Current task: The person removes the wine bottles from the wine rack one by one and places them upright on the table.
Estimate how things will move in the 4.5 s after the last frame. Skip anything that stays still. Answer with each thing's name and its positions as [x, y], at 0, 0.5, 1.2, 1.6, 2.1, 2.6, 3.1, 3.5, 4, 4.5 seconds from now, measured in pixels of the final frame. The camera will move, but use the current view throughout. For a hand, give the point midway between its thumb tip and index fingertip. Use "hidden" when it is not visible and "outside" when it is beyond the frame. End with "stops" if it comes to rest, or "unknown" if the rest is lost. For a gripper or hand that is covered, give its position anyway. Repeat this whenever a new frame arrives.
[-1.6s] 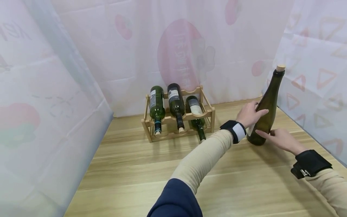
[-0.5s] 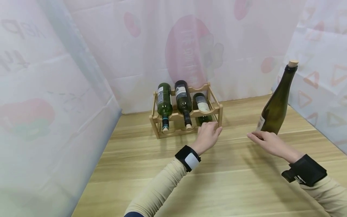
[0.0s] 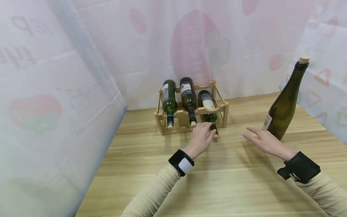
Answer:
left hand: [209, 126] [200, 133] [188, 135] [187, 135] [186, 131] [188, 118] [191, 117] [191, 116] stops
right hand: [240, 130] [234, 129] [228, 129] [226, 130] [225, 130] [225, 130] [226, 131] [227, 131] [229, 133] [229, 133]

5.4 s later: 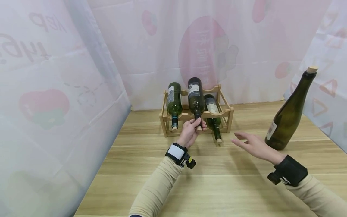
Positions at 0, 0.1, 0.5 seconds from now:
right hand: [228, 135] [226, 133] [216, 123]

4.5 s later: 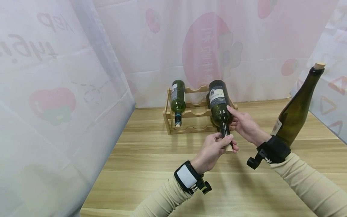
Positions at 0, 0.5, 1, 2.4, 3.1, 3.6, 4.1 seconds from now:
dark wine bottle with grey and white label: [220, 108] [222, 108] [224, 108] [227, 107] [230, 107] [233, 109] [233, 110]
left hand: [228, 136] [230, 136] [231, 136] [231, 135] [233, 137] [230, 136] [223, 125]
right hand: [221, 111] [223, 111] [225, 111] [234, 105] [226, 109] [227, 112] [228, 113]

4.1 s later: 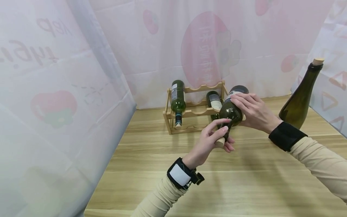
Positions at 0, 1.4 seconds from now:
left hand: [223, 124] [220, 105]

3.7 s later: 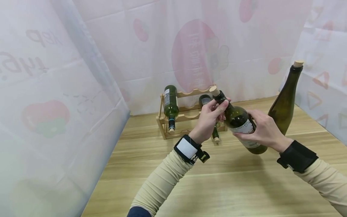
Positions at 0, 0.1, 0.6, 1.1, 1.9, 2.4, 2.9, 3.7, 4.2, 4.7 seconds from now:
dark wine bottle with grey and white label: [241, 122] [242, 123] [246, 123] [249, 124] [254, 124] [257, 124] [262, 124] [268, 124] [273, 124] [277, 125]
left hand: [224, 101] [224, 101] [229, 101] [232, 102] [237, 102] [242, 102] [247, 102] [255, 101] [264, 102] [270, 102]
right hand: [235, 124] [235, 124] [239, 125] [241, 125] [248, 126] [251, 127] [257, 127] [263, 127] [268, 127] [271, 128]

